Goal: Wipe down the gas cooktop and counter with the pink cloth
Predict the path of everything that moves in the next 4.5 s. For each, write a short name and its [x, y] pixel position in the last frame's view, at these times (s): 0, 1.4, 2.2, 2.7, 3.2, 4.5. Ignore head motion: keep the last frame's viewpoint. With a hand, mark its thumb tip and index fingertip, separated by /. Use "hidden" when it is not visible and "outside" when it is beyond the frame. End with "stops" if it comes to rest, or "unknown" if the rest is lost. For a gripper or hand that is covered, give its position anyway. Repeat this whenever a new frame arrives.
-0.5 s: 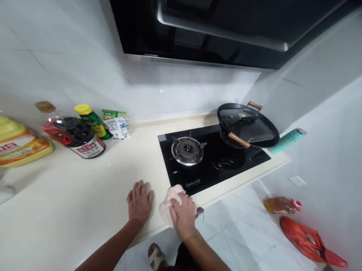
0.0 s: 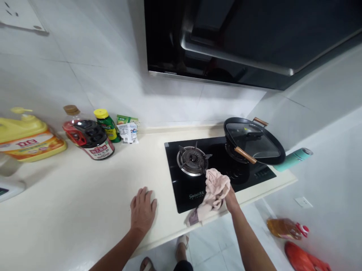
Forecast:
pink cloth with purple trim: [213, 193] [189, 203] [143, 214] [135, 224] [194, 205] [160, 213]
left hand: [153, 201]/[151, 193] [102, 246]/[102, 234] [133, 244]/[135, 232] [153, 228]/[150, 218] [200, 221]/[196, 200] [137, 229]/[128, 211]
right hand: [224, 183]/[222, 182] [210, 205]/[207, 197] [148, 231]/[146, 228] [197, 217]/[196, 218] [204, 210]/[196, 204] unknown

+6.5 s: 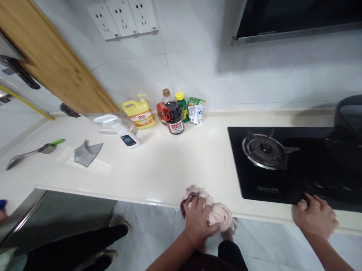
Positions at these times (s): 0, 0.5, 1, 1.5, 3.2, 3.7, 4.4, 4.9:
pink cloth with purple trim: [208, 210] [149, 199] [145, 188] [162, 190] [212, 178] [184, 160] [222, 132] [231, 185]
left hand: [215, 225]/[209, 206] [146, 211]/[157, 197] [148, 192]/[145, 179] [172, 191]/[165, 179] [210, 184]/[212, 170] [185, 161]/[180, 152] [228, 132]/[223, 126] [237, 195]/[237, 179]

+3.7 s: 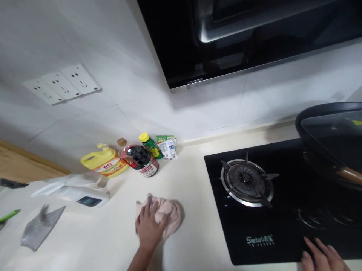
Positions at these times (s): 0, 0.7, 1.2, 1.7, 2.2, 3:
pink cloth with purple trim: [162, 214] [201, 165] [219, 244] [223, 247] [243, 226] [261, 247]
left hand: [163, 214]/[158, 202] [206, 165]/[201, 158] [229, 261]/[226, 234] [217, 229]/[225, 233] [235, 233]/[235, 220] outside/[264, 253]

